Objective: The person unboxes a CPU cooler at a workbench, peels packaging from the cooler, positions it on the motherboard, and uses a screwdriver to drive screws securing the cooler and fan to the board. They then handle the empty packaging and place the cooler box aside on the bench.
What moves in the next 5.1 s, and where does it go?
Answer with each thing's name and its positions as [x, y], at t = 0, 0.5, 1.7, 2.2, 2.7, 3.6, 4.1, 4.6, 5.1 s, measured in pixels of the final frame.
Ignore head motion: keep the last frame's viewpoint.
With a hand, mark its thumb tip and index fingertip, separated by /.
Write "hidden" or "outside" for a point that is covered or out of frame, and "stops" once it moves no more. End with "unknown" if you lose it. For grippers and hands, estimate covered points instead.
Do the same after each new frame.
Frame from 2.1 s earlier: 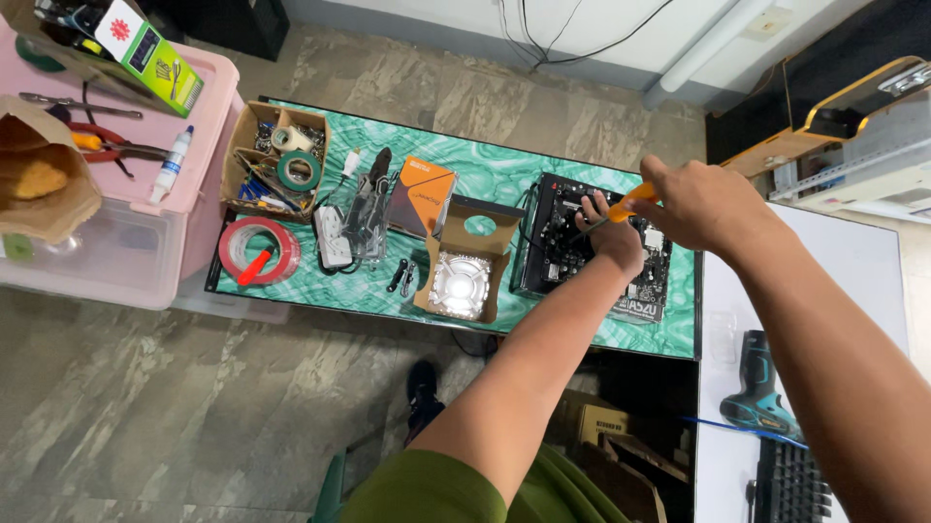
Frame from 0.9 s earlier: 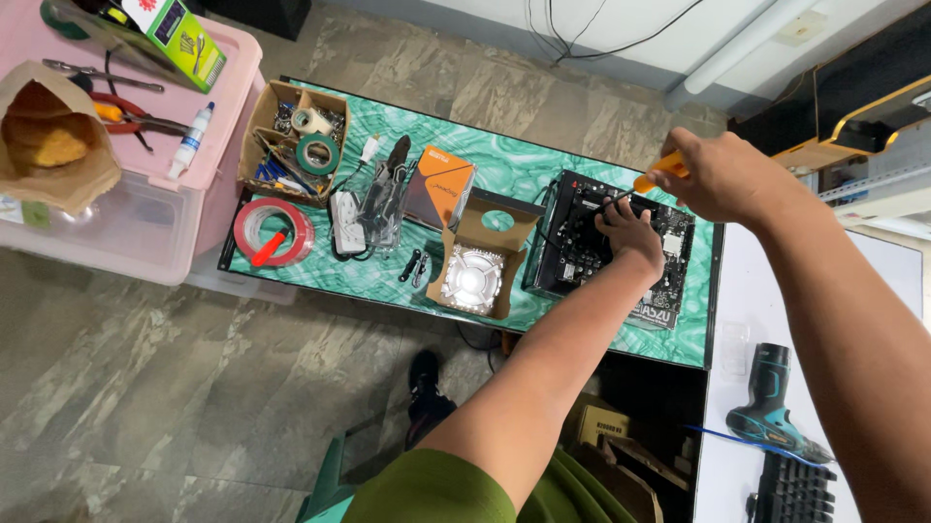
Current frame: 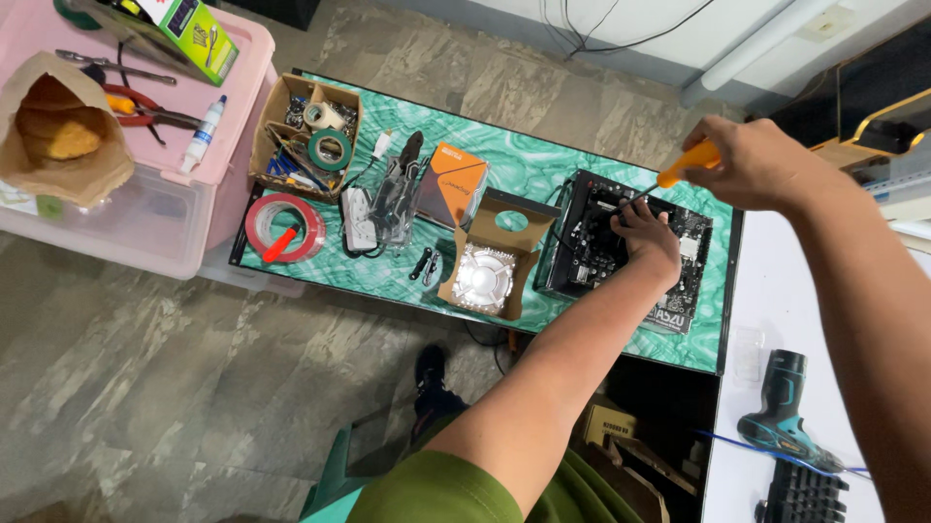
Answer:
orange-handled screwdriver: [671, 176] [669, 181] [657, 180] [786, 205] [742, 251] [711, 249] [714, 252] [712, 255] [723, 254]
left hand: [660, 238]/[660, 208] [660, 244]/[659, 211] [631, 235]/[639, 203] [606, 261]/[627, 201] stops
right hand: [693, 177]/[695, 145] [682, 181]/[688, 153] [653, 154]/[695, 152] [815, 177]/[835, 170] [755, 233]/[768, 225] [721, 230]/[741, 227] [722, 251]/[742, 223] [714, 244]/[746, 236] [718, 241]/[748, 221]

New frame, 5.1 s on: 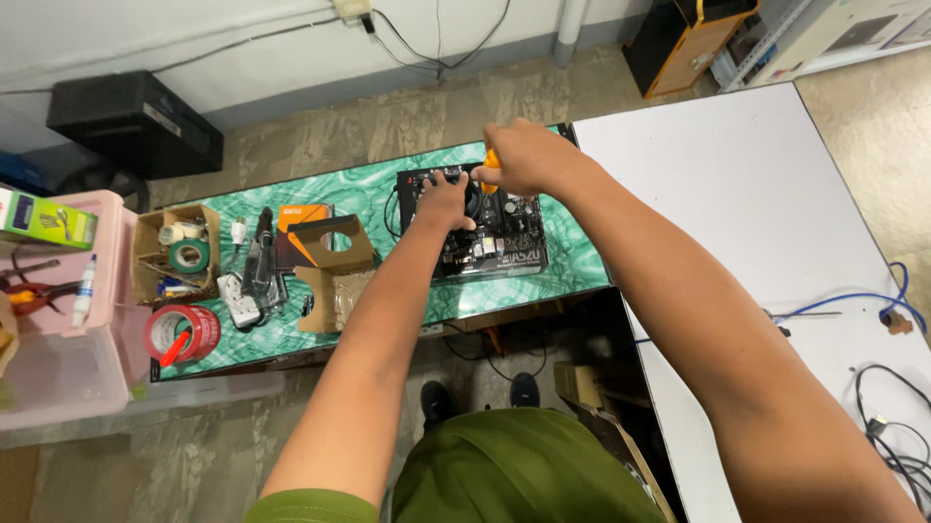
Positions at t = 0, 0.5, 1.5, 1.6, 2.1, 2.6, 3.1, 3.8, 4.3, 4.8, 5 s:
orange-handled screwdriver: [490, 180] [516, 141] [488, 152] [487, 151] [479, 146] [419, 167] [416, 185] [412, 188] [412, 187] [418, 191] [420, 195]
left hand: [472, 232]/[465, 172] [467, 233]/[454, 171] [461, 240]/[454, 174] [462, 240]/[455, 173] [477, 231]/[461, 172] [517, 197]/[480, 167] [521, 204]/[493, 178] stops
right hand: [471, 172]/[497, 145] [509, 129]/[531, 114] [489, 154]/[483, 135] [489, 152]/[484, 131] [472, 146]/[476, 112] [416, 163]/[425, 136] [417, 186]/[417, 159] [419, 194]/[411, 166] [421, 198]/[415, 170] [428, 202]/[421, 172] [438, 207]/[416, 183]

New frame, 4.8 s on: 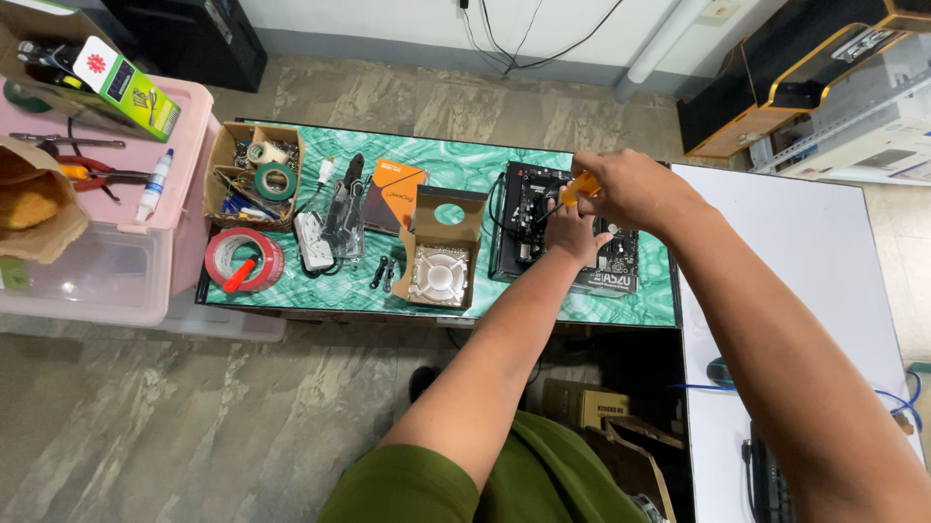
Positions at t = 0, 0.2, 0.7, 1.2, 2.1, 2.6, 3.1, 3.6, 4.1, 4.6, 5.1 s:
orange-handled screwdriver: [570, 195] [568, 199] [567, 193] [573, 158] [574, 159] [571, 155] [571, 151] [570, 147] [571, 149] [567, 150] [579, 138]
left hand: [611, 236]/[592, 190] [612, 237]/[595, 192] [610, 239]/[597, 196] [615, 242]/[602, 195] [614, 242]/[601, 195] [615, 243]/[601, 197] [614, 241]/[600, 194] [614, 240]/[601, 193] [614, 240]/[600, 192] [568, 179]/[565, 187] [545, 177]/[549, 169]
right hand: [580, 209]/[579, 178] [586, 216]/[567, 187] [562, 189]/[593, 174] [570, 145]/[595, 136] [572, 156]/[587, 141] [567, 152]/[581, 132] [569, 148]/[582, 128] [577, 150]/[575, 128] [585, 147]/[569, 139] [564, 146]/[582, 139] [579, 128]/[599, 117]

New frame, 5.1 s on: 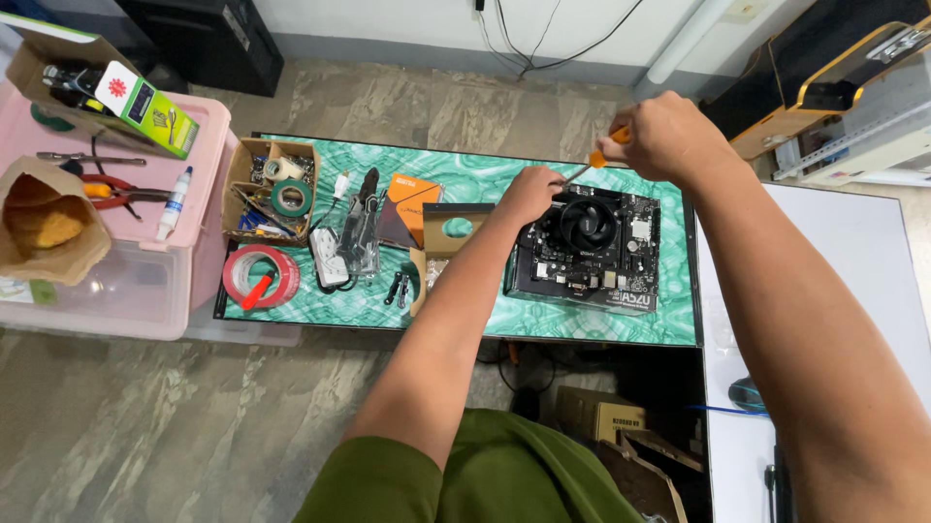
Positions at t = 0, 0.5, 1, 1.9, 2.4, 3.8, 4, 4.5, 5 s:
orange-handled screwdriver: [598, 157] [589, 169] [585, 174] [601, 164] [704, 228] [696, 256] [685, 250] [704, 196] [430, 185]
left hand: [561, 191]/[565, 182] [558, 206]/[563, 200] [552, 207]/[559, 203] [561, 196]/[564, 191] [605, 244]/[604, 243] [585, 248]/[588, 242] [589, 249]/[590, 242] [597, 187]/[593, 184] [427, 121]/[440, 129]
right hand: [599, 148]/[619, 135] [585, 160]/[606, 145] [589, 176]/[591, 156] [590, 136]/[613, 128] [673, 198]/[686, 193] [659, 240]/[641, 226] [643, 226]/[654, 216] [683, 159]/[704, 152] [445, 210]/[458, 177]

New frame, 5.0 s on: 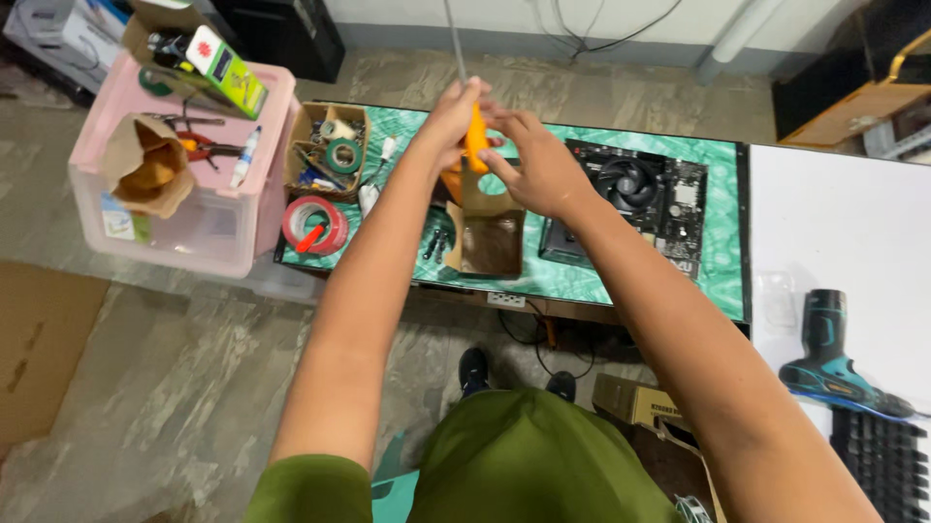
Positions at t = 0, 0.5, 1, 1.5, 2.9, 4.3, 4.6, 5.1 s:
orange-handled screwdriver: [473, 119] [439, 174] [465, 194] [464, 228] stops
cardboard CPU cooler box: [489, 232] [490, 227] [507, 226] [514, 229] [509, 215] stops
clear plastic packaging cover: [405, 201] [405, 201] [405, 201] [405, 201] [404, 201] [440, 169] [488, 218] [496, 229]
left hand: [476, 77]/[488, 89] [465, 186]/[452, 150] [481, 220]/[485, 193] [470, 250]/[477, 223] [431, 221]/[381, 186] [466, 202]/[418, 148] [504, 254]/[458, 199] [519, 265]/[484, 212]
right hand: [488, 156]/[502, 124] [533, 188]/[522, 168] [550, 195]/[545, 179] [549, 232]/[562, 242] [425, 253]/[418, 231] [501, 238]/[497, 236] [512, 230]/[511, 221] [548, 187]/[555, 167]

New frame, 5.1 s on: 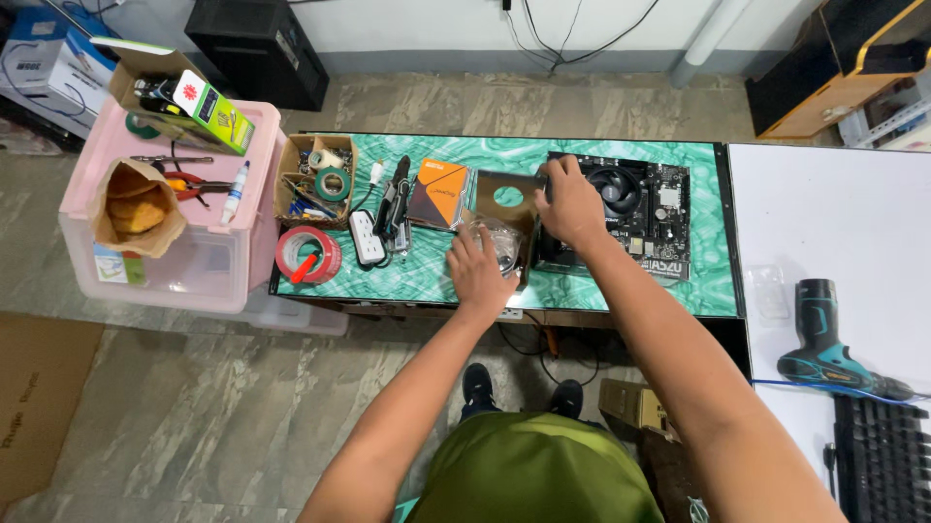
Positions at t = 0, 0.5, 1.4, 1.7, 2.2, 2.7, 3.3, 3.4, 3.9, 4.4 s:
cardboard CPU cooler box: [502, 225] [504, 227] [502, 250] [502, 246] [504, 242] [496, 258] [498, 257] [497, 255] [498, 255] [492, 213]
clear plastic packaging cover: [492, 241] [499, 243] [496, 263] [496, 263] [496, 263] hidden hidden hidden hidden hidden
left hand: [517, 274]/[478, 225] [521, 262]/[502, 239] [472, 264]/[465, 238] [485, 280]/[467, 242] [509, 294]/[488, 256] [509, 291]/[476, 252] [494, 292]/[470, 267] [491, 293]/[476, 266] [488, 302]/[493, 269] [496, 260]/[491, 215]
right hand: [540, 196]/[545, 176] [541, 202]/[531, 176] [518, 262]/[532, 247] [512, 269]/[518, 254] [506, 278]/[515, 272] [519, 251]/[504, 222] [504, 289]/[500, 253] [504, 288]/[501, 255] [508, 297]/[500, 261] [517, 250]/[498, 220]

